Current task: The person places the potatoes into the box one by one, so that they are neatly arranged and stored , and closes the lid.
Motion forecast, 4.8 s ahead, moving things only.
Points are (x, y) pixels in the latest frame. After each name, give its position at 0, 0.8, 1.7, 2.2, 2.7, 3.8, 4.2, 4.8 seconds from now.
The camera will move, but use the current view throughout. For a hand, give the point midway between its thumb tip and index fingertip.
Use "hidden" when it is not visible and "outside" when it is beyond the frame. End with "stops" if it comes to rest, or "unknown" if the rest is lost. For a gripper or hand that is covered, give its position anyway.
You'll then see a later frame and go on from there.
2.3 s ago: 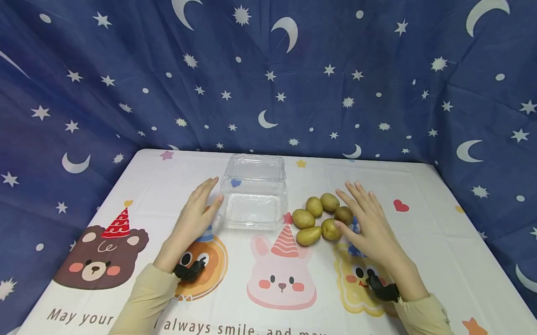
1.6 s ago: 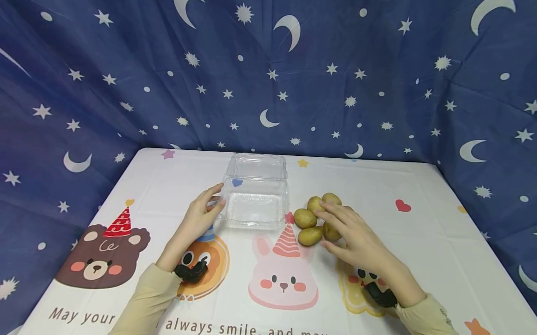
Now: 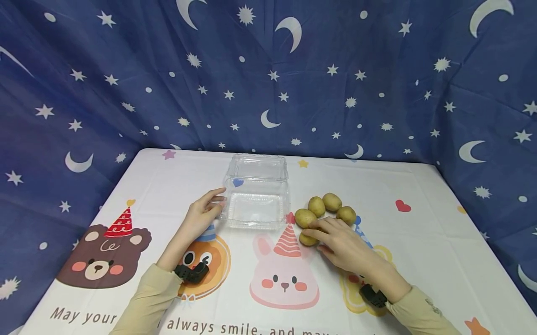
long yellow potato: (308, 238) (307, 238) (308, 238) (309, 235) (309, 230) (296, 219) (288, 215) (277, 207)
right hand: (310, 241) (306, 239) (308, 240) (308, 235) (308, 231) (294, 220) (287, 216) (275, 208)

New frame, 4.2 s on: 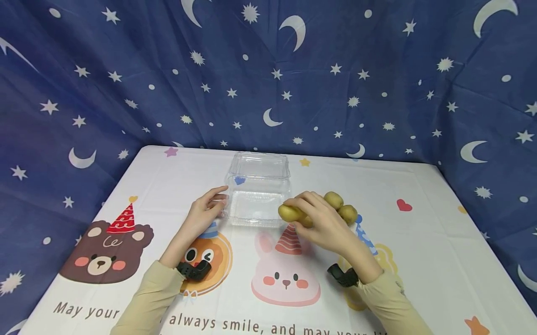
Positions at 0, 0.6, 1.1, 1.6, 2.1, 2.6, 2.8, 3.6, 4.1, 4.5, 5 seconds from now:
long yellow potato: (290, 213) (280, 205) (269, 197) (258, 191) (250, 188) (244, 189) (243, 190) (240, 195) stops
right hand: (289, 214) (277, 206) (266, 198) (255, 191) (247, 188) (242, 188) (241, 188) (239, 192) (241, 195) stops

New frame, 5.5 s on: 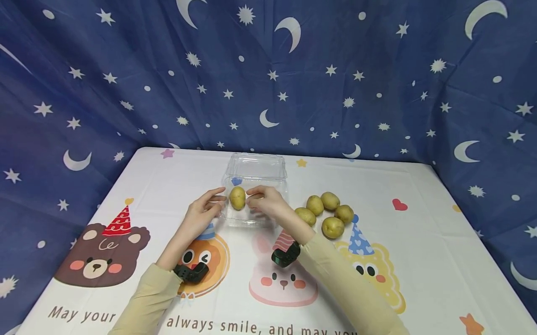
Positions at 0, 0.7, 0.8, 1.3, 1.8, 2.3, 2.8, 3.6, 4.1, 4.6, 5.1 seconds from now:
right hand: (246, 199) (259, 206) (263, 207) (287, 210) (295, 212) (302, 211) (301, 214) (300, 217) (300, 219) (301, 219) (302, 214)

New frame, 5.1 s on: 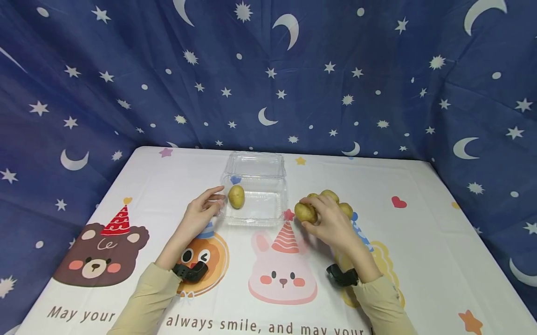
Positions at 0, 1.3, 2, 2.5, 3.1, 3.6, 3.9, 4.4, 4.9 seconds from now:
oval yellow potato: (305, 212) (279, 194) (262, 188) (254, 191) (251, 194) stops
right hand: (301, 213) (275, 195) (257, 188) (250, 190) (248, 192) (248, 193) (248, 194) (251, 193) (255, 193)

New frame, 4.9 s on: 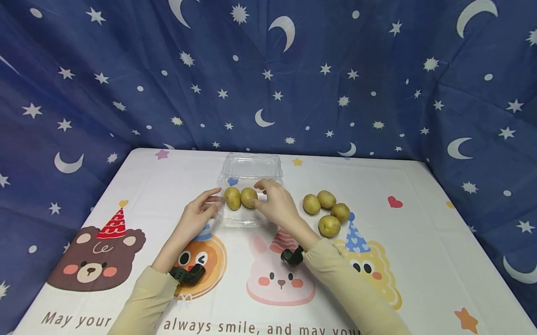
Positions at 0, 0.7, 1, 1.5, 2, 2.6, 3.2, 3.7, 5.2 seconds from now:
round yellow potato: (329, 226) (329, 226) (329, 226) (329, 226) (329, 226) (329, 227) (329, 226) (329, 227) (308, 211)
right hand: (253, 194) (269, 205) (282, 209) (304, 217) (321, 225) (325, 226) (327, 226) (326, 226) (304, 213)

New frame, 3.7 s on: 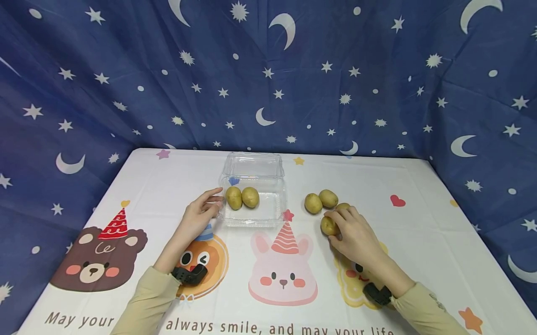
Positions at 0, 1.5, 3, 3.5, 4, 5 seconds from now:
round yellow potato: (331, 226) (310, 211) (279, 193) (272, 191) (269, 195) (268, 197)
right hand: (328, 225) (305, 212) (276, 194) (269, 192) (266, 194) (264, 197)

